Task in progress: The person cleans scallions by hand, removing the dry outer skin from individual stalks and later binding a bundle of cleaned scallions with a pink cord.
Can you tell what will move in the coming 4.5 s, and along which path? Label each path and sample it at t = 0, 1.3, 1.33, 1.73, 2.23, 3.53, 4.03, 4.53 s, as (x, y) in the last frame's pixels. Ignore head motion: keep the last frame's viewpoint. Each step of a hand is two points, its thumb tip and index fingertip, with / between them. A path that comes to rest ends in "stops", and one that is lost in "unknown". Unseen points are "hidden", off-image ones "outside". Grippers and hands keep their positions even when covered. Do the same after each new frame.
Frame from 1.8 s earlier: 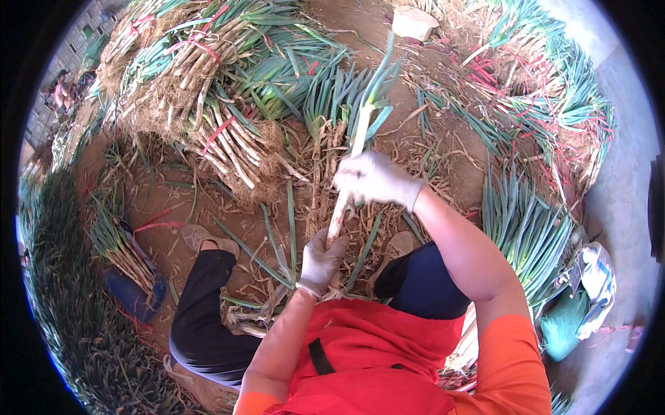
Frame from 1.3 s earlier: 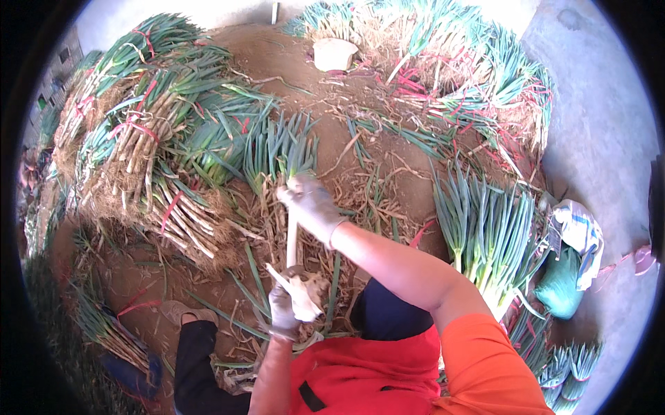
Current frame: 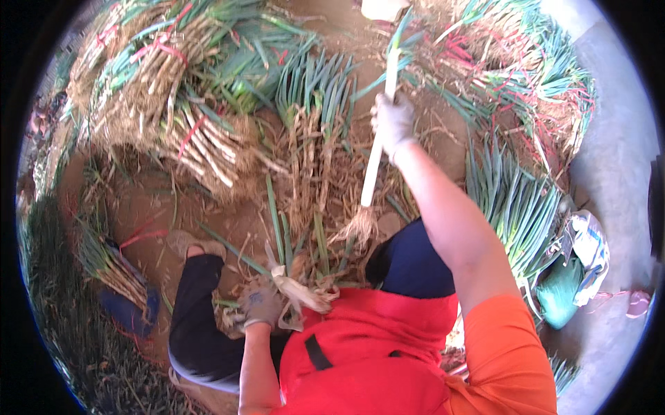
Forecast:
scallion with long white stalk: (381, 130) (549, 223) (549, 230) (493, 274) (497, 267) hidden hidden hidden
thick scallion with fanned green leaves: (329, 145) (329, 145) (329, 145) (329, 145) (329, 145) (327, 165) (328, 171) (334, 151)
left hand: (277, 290)/(272, 281) (297, 283)/(296, 283) (298, 283)/(298, 283) (293, 282)/(294, 281) (295, 275)/(297, 273) (333, 207)/(333, 207) (334, 249)/(336, 243) (330, 193)/(322, 182)
right hand: (381, 94)/(381, 98) (556, 188)/(552, 191) (550, 207)/(545, 210) (481, 286)/(489, 286) (489, 277)/(496, 277) (443, 220)/(442, 218) (368, 134)/(367, 144) (340, 121)/(326, 119)

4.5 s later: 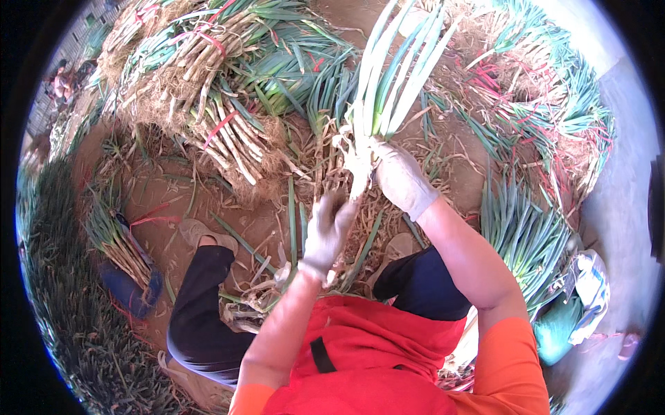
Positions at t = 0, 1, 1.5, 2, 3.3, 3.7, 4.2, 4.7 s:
thick scallion with fanned green leaves: (362, 166) (385, 146) (338, 174) (389, 154) (403, 140) (379, 145) (368, 148) (339, 156)
strip of dry scallion skin: hidden hidden (260, 293) (324, 283) hidden hidden hidden hidden
left hand: (355, 207)/(347, 195) (360, 234)/(353, 222) (329, 218)/(325, 202) (369, 252)/(375, 239) (366, 205)/(359, 193) (379, 127)/(374, 118) (357, 209)/(350, 202) (332, 201)/(324, 180)
right hand: (373, 138)/(360, 135) (403, 109)/(389, 112) (324, 268)/(318, 267) (410, 104)/(393, 111) (432, 97)/(399, 94) (399, 99)/(379, 99) (380, 112)/(373, 124) (327, 217)/(338, 214)

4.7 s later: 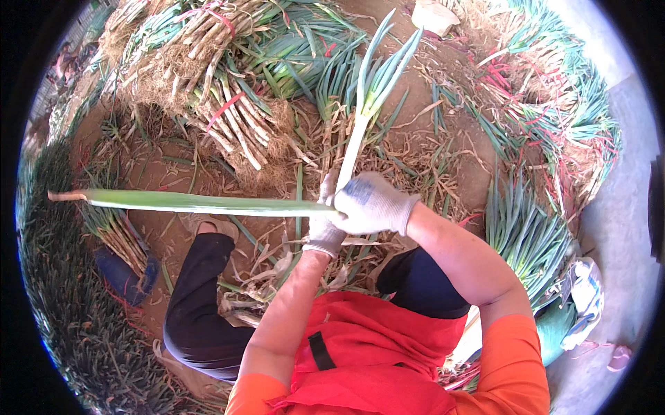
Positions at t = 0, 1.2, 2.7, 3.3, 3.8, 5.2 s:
thick scallion with fanned green leaves: (354, 145) (444, 159) (431, 145) (407, 139) (413, 117) (407, 133)
long green outer scallion leaf: (213, 204) (300, 271) (319, 211) hidden hidden hidden
left hand: (343, 192)/(335, 170) (305, 311)/(313, 326) (340, 220)/(323, 202) (376, 242)/(386, 235) (391, 168)/(388, 158) (378, 223)/(373, 219)
right hand: (339, 209)/(351, 207) (467, 113)/(465, 115) (451, 101)/(454, 105) (421, 105)/(411, 99) (425, 92)/(402, 87) (408, 110)/(408, 109)

